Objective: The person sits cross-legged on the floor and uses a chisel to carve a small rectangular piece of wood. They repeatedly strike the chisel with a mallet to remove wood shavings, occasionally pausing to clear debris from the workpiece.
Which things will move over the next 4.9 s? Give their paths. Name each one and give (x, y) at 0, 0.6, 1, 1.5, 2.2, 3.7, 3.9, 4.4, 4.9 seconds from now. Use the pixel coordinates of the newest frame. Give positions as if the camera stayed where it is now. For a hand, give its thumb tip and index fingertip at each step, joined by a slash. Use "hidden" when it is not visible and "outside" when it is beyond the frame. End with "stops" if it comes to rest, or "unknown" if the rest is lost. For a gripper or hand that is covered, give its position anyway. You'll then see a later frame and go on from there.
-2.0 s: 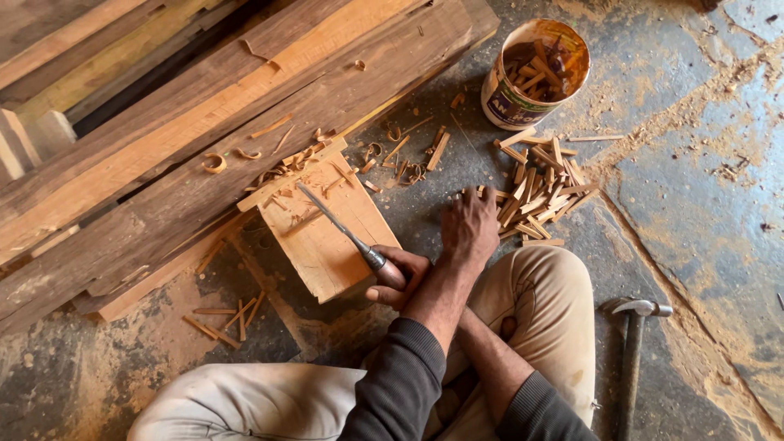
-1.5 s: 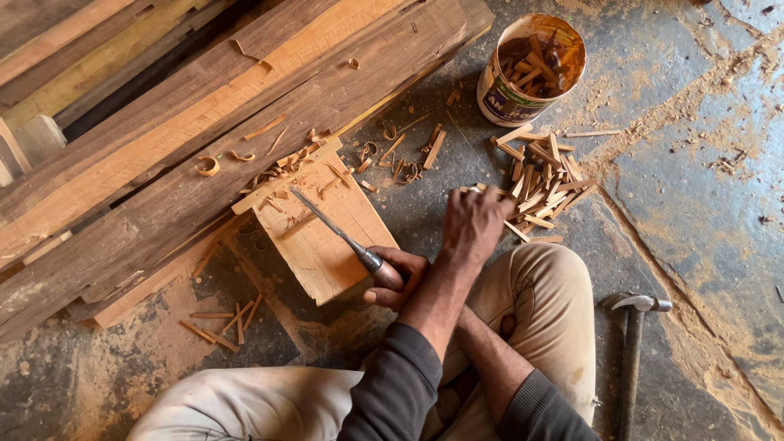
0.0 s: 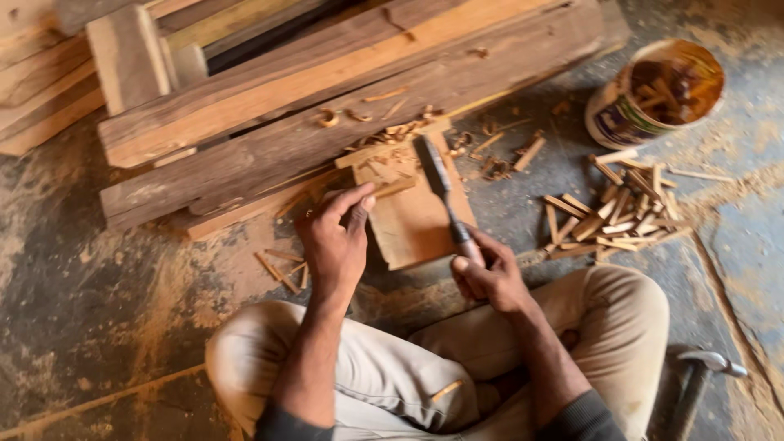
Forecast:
wide chisel with wooden handle: (451, 214) (455, 211) (454, 211) (454, 211) (454, 210) (440, 246) (435, 246) (435, 250) (420, 211)
small wooden peg: (392, 189) (383, 179) (378, 192) (393, 190) hidden (398, 170) (396, 169) (400, 170) hidden
left hand: (374, 196)/(368, 184) (369, 187)/(365, 182) (350, 184)/(356, 180) (374, 183)/(373, 157) (413, 202)/(402, 182) (403, 205)/(397, 172) (403, 205)/(400, 173) (403, 196)/(406, 191) (405, 197)/(402, 183)
right hand: (458, 262)/(456, 226) (461, 261)/(458, 227) (462, 262)/(460, 225) (460, 262)/(460, 226) (461, 260)/(460, 225) (459, 303)/(458, 265) (453, 302)/(451, 266) (437, 308)/(444, 264) (423, 258)/(427, 226)

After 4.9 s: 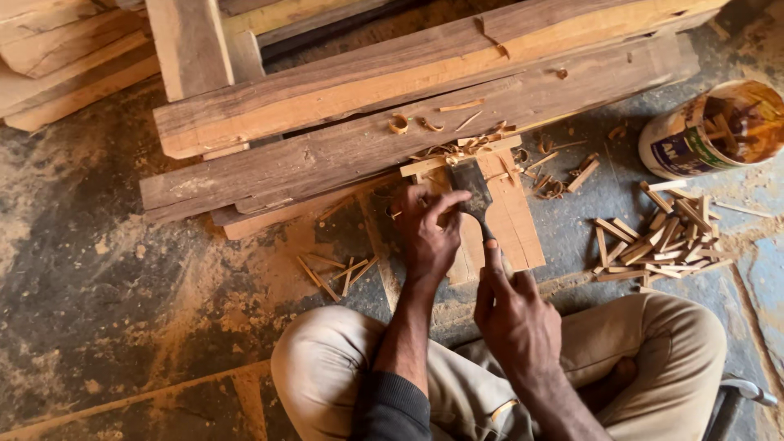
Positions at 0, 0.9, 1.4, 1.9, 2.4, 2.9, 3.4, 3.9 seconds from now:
wide chisel with wooden handle: (484, 225) (483, 225) (546, 245) (542, 249) (540, 247) (529, 255) (516, 268) (505, 266)
left hand: (459, 209)/(461, 195) (459, 205)/(460, 190) (465, 206)/(457, 201) (465, 204)/(452, 212) (464, 204)/(453, 206) (461, 220)/(455, 192) (464, 217)/(457, 186) (460, 222)/(460, 191)
right hand: (485, 275)/(491, 241) (484, 271)/(491, 237) (565, 292)/(566, 267) (558, 297)/(562, 271) (554, 298)/(564, 270) (548, 312)/(559, 279) (538, 324)/(547, 288) (514, 324)/(519, 284)

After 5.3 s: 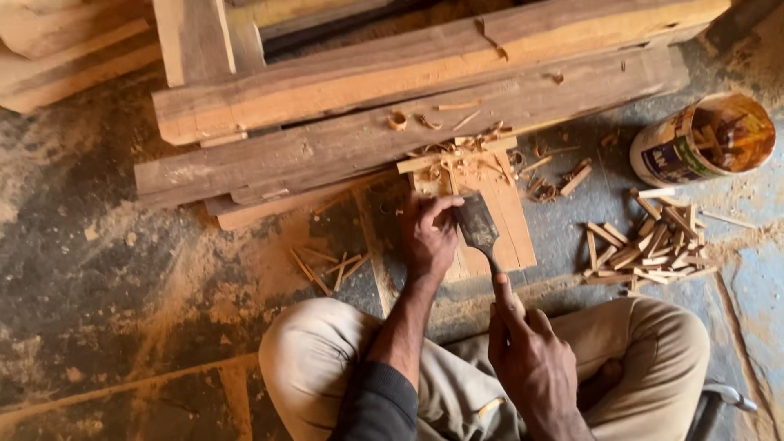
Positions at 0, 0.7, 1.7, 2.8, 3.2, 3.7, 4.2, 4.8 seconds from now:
wide chisel with wooden handle: (492, 260) (483, 244) (534, 255) (502, 265) (484, 244) (498, 230) (499, 267) (490, 262)
left hand: (459, 208)/(460, 198) (452, 210)/(458, 204) (443, 206)/(458, 198) (454, 222)/(459, 189) (461, 214)/(466, 209) (460, 209)/(448, 186) (461, 204)/(463, 198) (457, 214)/(464, 215)
right hand: (495, 313)/(501, 269) (483, 297)/(491, 259) (544, 306)/(555, 274) (511, 320)/(516, 281) (478, 294)/(489, 254) (504, 269)/(510, 244) (504, 318)/(513, 283) (484, 315)/(498, 274)

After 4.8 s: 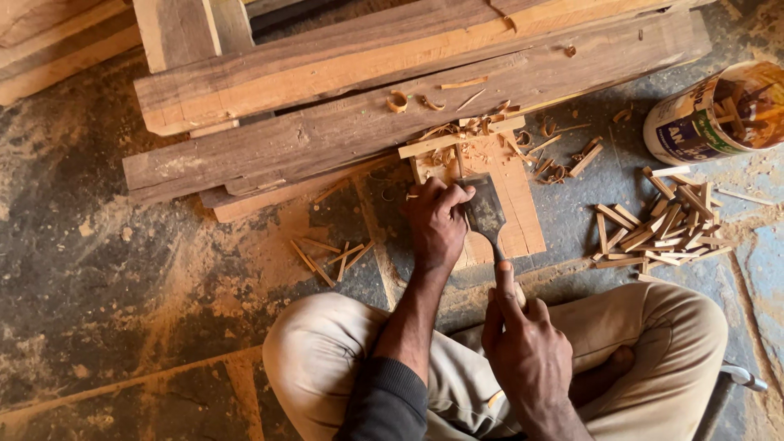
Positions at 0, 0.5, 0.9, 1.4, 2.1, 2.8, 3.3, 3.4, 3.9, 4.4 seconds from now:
wide chisel with wooden handle: (496, 246) (492, 240) (488, 227) (531, 217) (534, 232) (508, 253) (494, 245) (492, 245) (477, 209) (586, 203)
left hand: (461, 197)/(468, 198) (464, 197)/(465, 198) (464, 193)/(466, 194) (465, 184)/(457, 172) (463, 187)/(452, 177) (452, 204)/(457, 169) (452, 197)/(467, 182) (450, 200)/(465, 184) (463, 194)/(467, 184) (444, 172)/(438, 163)
right hand: (491, 300)/(505, 258) (493, 292)/(502, 253) (486, 272)/(496, 232) (540, 267)/(551, 237) (544, 280)/(557, 249) (518, 302)/(527, 267) (494, 295)/(505, 258) (491, 292)/(503, 255) (473, 256)/(484, 217) (593, 245)/(573, 223)

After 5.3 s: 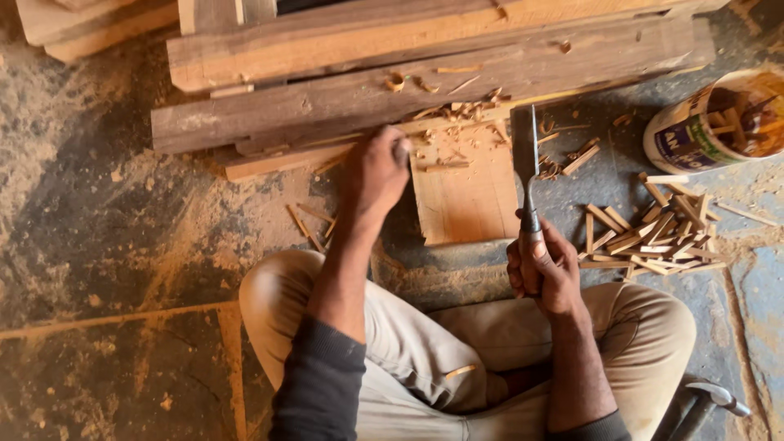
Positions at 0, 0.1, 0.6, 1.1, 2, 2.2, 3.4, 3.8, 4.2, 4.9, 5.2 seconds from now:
wide chisel with wooden handle: (528, 202) (534, 198) (599, 201) (604, 191) outside outside (750, 226) (625, 235) (518, 222) (499, 241) (494, 237)
small wooden peg: hidden hidden hidden hidden hidden hidden (439, 154) (445, 141) (449, 143) (454, 143) (457, 146)
clump of wood shavings: (463, 111) (463, 111) (534, 125) (538, 147) stops
left hand: (404, 143)/(402, 140) (418, 137)/(412, 127) (571, 152)/(573, 129) (475, 132)/(432, 109) (601, 207)/(612, 206) (597, 214)/(600, 214) (418, 156)/(438, 133) (464, 180)/(457, 151) (460, 176)/(458, 152) (458, 186)/(460, 153) (458, 199)/(462, 159)
right hand: (537, 245)/(521, 211) (546, 246)/(525, 210) (602, 260)/(575, 211) (610, 256)/(579, 209) (780, 330)/(759, 270) (779, 327)/(756, 270) (740, 288)/(705, 238) (606, 271)/(609, 233) (529, 281)/(547, 237) (510, 298)/(524, 259) (504, 291)/(517, 253)

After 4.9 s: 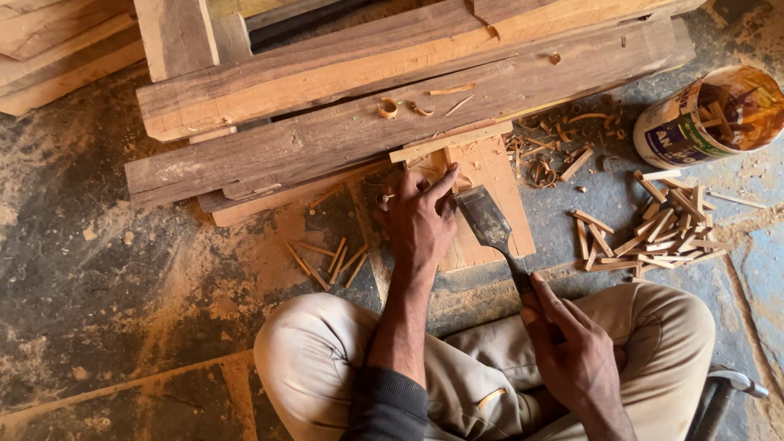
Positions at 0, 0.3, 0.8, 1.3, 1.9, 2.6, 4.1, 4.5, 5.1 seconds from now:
wide chisel with wooden handle: (508, 257) (504, 255) (503, 254) (499, 255) (488, 240) (477, 210) (547, 218) (518, 246) (500, 253)
left hand: (456, 203)/(455, 170) (456, 215)/(456, 175) (454, 220)/(459, 175) (459, 194)/(460, 193) (461, 204)/(450, 213) (451, 194)/(436, 177) (454, 193)/(444, 173) (454, 198)/(446, 166) (446, 218)/(454, 175)
right hand: (527, 315)/(536, 273) (522, 310)/(529, 269) (522, 309)/(527, 267) (514, 307)/(521, 272) (497, 292)/(503, 257) (483, 253)/(490, 223) (559, 257)/(559, 231) (544, 306)/(550, 265) (523, 314)/(522, 269)

